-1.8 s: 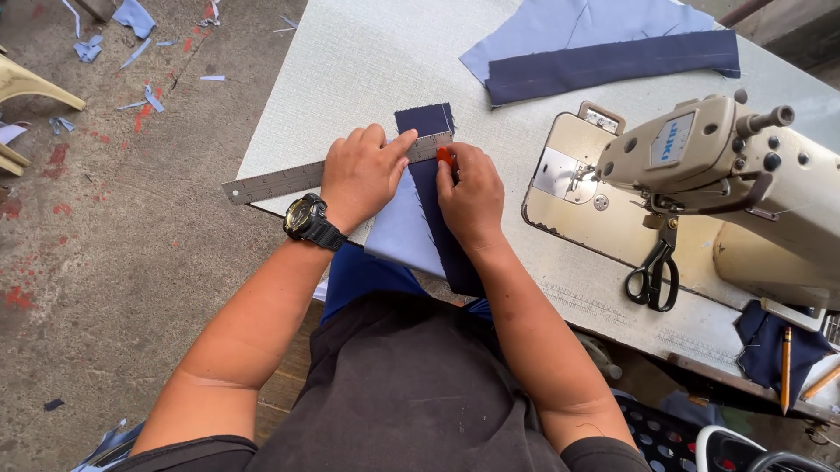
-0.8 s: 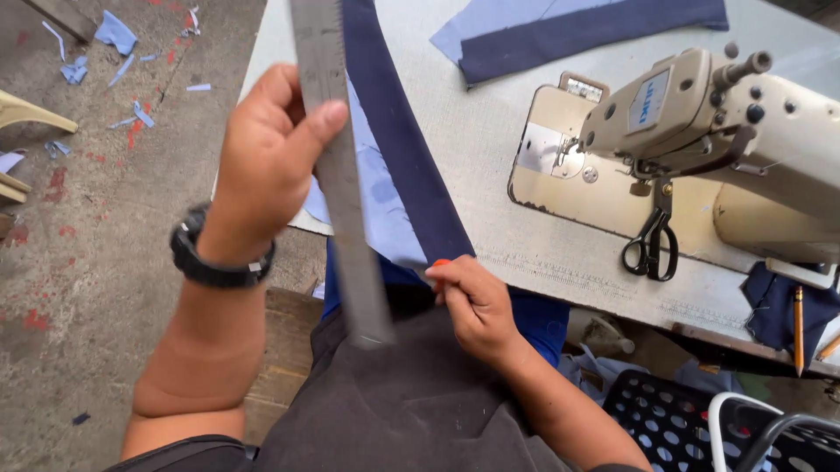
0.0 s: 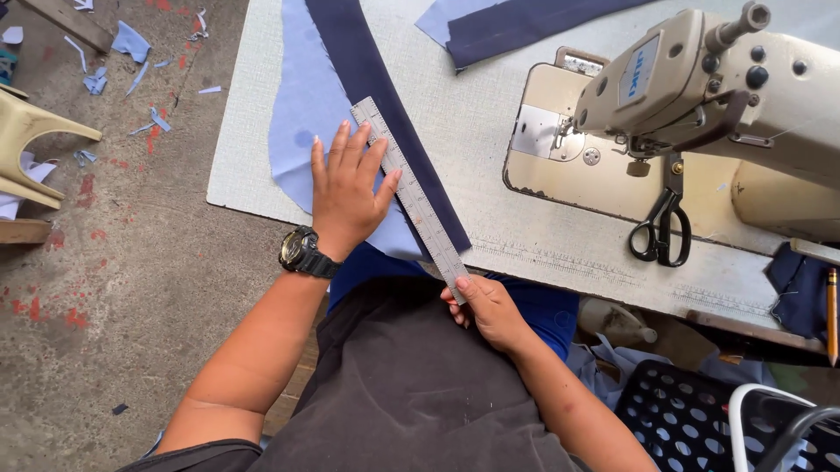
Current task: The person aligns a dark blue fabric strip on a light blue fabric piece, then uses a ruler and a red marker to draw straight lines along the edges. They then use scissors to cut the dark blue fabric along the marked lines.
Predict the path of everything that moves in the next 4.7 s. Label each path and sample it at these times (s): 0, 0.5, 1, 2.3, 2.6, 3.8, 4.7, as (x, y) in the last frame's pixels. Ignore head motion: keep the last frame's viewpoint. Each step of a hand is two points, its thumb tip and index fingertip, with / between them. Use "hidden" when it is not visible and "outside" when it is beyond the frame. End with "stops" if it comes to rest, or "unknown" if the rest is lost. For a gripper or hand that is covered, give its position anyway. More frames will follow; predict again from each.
steel ruler: (413, 201) (412, 198) (411, 199) (416, 202) (417, 200) (434, 204) (405, 158)
red round chalk marker: hidden hidden hidden (374, 88) (408, 154) (485, 318) (458, 263)
spotted light blue fabric piece with navy band: (335, 115) (337, 112) (337, 111) (322, 119) (326, 116) (378, 169) (387, 171)
left hand: (398, 170)/(383, 142) (400, 172)/(388, 139) (398, 173)/(387, 139) (395, 175)/(384, 139) (397, 175)/(385, 140) (427, 230)/(404, 178) (411, 185)/(405, 126)
right hand: (459, 278)/(446, 298) (462, 281)/(453, 298) (456, 295)/(451, 305) (383, 92)/(381, 85) (409, 169)/(417, 162) (484, 299)/(479, 314) (464, 277)/(460, 249)

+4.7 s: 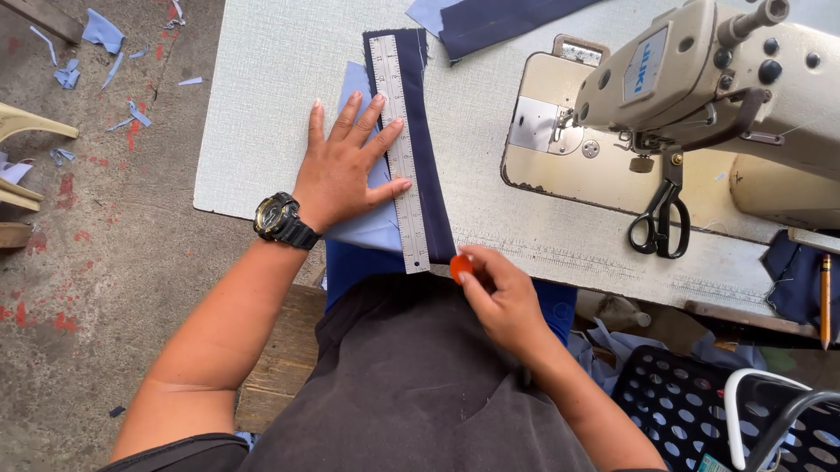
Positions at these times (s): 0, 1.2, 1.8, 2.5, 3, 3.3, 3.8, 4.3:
steel ruler: (400, 155) (401, 157) (418, 200) (729, 257) (729, 156) stops
red round chalk marker: (461, 267) hidden (453, 311) (620, 282) (745, 260) (743, 255) (736, 249) (736, 249)
spotted light blue fabric piece with navy band: (383, 170) (373, 169) (395, 195) (380, 137) (396, 142) (396, 138) (350, 154) (318, 188)
plain light blue fabric piece with navy band: (512, 10) (512, 10) (512, 10) (512, 10) (512, 10) (512, 10) (512, 10) outside
left hand: (409, 185)/(400, 123) (407, 184)/(396, 120) (433, 230)/(410, 168) (466, 200)/(431, 136) (479, 203)/(437, 137) (480, 200)/(438, 137) (435, 162)/(391, 120) (376, 181)/(336, 143)
right hand: (465, 278)/(461, 249) (401, 52)/(404, 58) (453, 295)/(448, 306) (713, 347)/(695, 368) (742, 269)/(747, 258) (750, 269)/(750, 263) (615, 272)/(611, 266) (424, 54)/outside

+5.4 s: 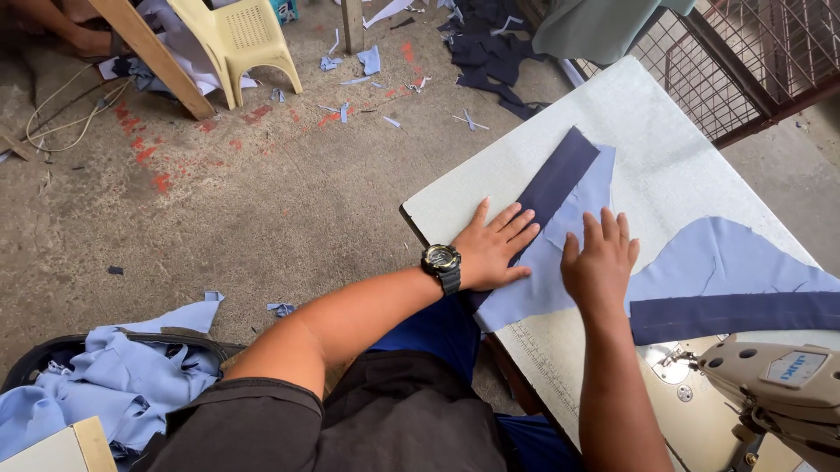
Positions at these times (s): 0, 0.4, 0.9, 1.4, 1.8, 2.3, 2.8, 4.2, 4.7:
black tailor's scissors: outside outside outside outside outside (557, 425) (549, 430) (545, 425) (544, 413)
spotted light blue fabric piece with navy band: (545, 236) (577, 222) (587, 230) (589, 240) (583, 253) (600, 257) (592, 260) (587, 270) (583, 280)
left hand: (530, 271)/(535, 226) (578, 251)/(566, 204) (564, 266)/(566, 213) (536, 319)/(556, 268) (518, 365)/(525, 357) (533, 347)/(534, 347) (535, 360)/(536, 363) (541, 376)/(545, 380) (538, 394)/(538, 396)
right hand: (572, 235)/(586, 217) (481, 344)/(511, 319) outside outside outside outside/(553, 443) outside/(543, 447) outside/(541, 447) outside/(542, 433)

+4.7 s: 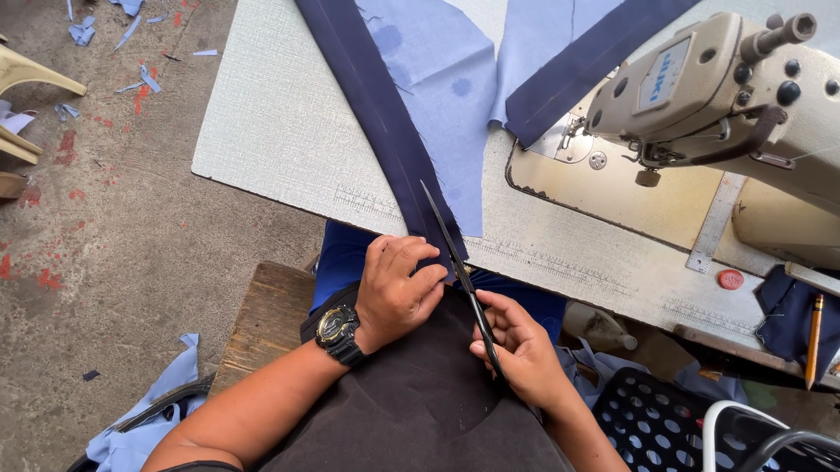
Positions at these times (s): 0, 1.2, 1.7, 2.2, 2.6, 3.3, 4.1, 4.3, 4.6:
black tailor's scissors: (465, 278) (444, 264) (445, 257) (450, 251) (450, 260) (453, 256) (434, 255) stops
spotted light blue fabric piece with navy band: (417, 121) (414, 144) (419, 129) (403, 129) (408, 137) (409, 135) (405, 145) stops
left hand: (441, 271)/(441, 273) (431, 303)/(430, 306) (415, 248)/(419, 251) (412, 242)/(404, 258) (418, 246)/(404, 265) (421, 243)/(405, 266) (419, 252)/(385, 269) (418, 253)/(402, 271) (416, 246)/(390, 268)
right hand: (473, 345)/(476, 295) (451, 323)/(454, 277) (456, 317)/(458, 269) (462, 307)/(465, 263) (461, 316)/(462, 272) (466, 317)/(468, 270) (445, 314)/(445, 269) (444, 312)/(444, 267) (450, 320)/(450, 273)

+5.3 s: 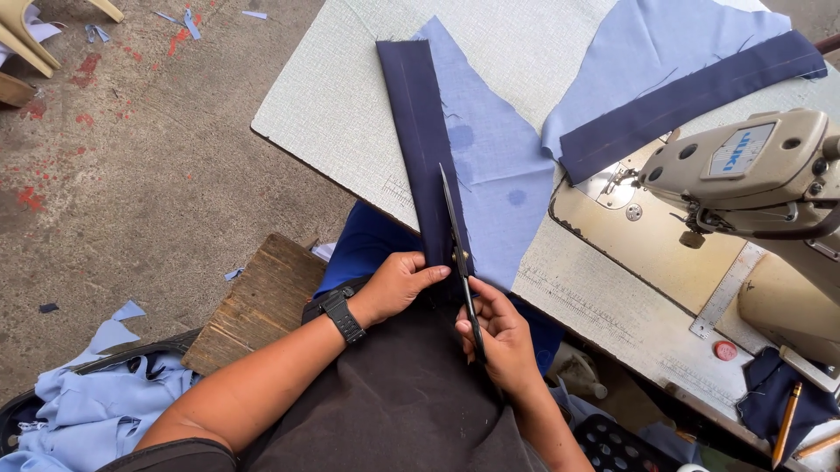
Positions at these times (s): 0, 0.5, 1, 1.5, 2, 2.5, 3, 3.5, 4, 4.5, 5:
black tailor's scissors: (461, 260) (458, 244) (454, 230) (447, 211) (441, 188) (440, 174) (434, 168) (437, 155) (602, 298) (671, 294) (672, 299)
spotted light blue fabric piece with navy band: (467, 177) (470, 186) (470, 192) (468, 193) (469, 190) (466, 185) (468, 182) (464, 175) (484, 159) (523, 148) (496, 146)
thin navy fabric offcut: hidden hidden hidden hidden hidden hidden hidden hidden (475, 111) (467, 199) (508, 340)
left hand: (446, 268)/(445, 270) (440, 276)/(439, 278) (453, 277)/(452, 272) (458, 273)/(460, 272) (458, 275)/(456, 278) (454, 272)/(452, 275) (449, 276)/(446, 280) (449, 273)/(437, 278) (456, 221)/(448, 146) (489, 159)/(477, 167) (477, 207)/(473, 138)
right hand: (459, 322)/(470, 279) (454, 305)/(465, 262) (451, 290)/(462, 249) (442, 268)/(453, 229) (436, 243)/(446, 208) (434, 231)/(445, 196) (427, 222)/(440, 188) (426, 218)/(445, 178) (573, 353)/(605, 323) (637, 339)/(676, 316) (539, 371)/(537, 334)

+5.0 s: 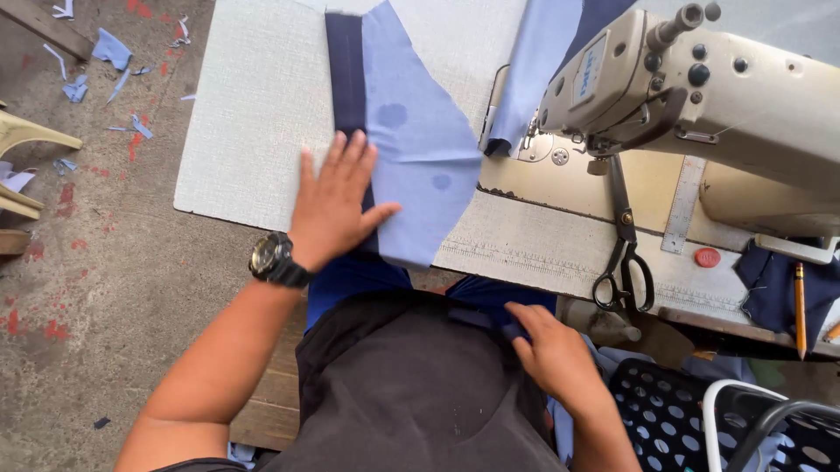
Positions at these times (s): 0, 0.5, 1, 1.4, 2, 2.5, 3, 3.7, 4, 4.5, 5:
spotted light blue fabric piece with navy band: (394, 144) (353, 117) (352, 121) (352, 121) (373, 83) (433, 40) stops
plain light blue fabric piece with navy band: (549, 46) (549, 46) (533, 19) (407, 156) (242, 210) (279, 165) (335, 197) (355, 222) (362, 199) (312, 129) (297, 130)
left hand: (398, 207)/(372, 145) (388, 141)/(341, 112) (376, 163)/(369, 146) (374, 117)/(382, 102) (203, 190)/(188, 151) (169, 120)/(133, 63) (414, 235)/(418, 208) (183, 191)/(186, 187) (351, 162)/(299, 116) (383, 140)/(326, 84) (412, 220)/(373, 144)
right hand: (519, 340)/(509, 305) (444, 256)/(454, 227) (434, 109)/(442, 116) (374, 316)/(411, 320) (368, 148)/(388, 106) (394, 219)/(384, 216) (434, 232)/(433, 227) (467, 223)/(465, 222) (479, 210)/(489, 186) (620, 282)/(637, 257) (618, 292)/(631, 256)

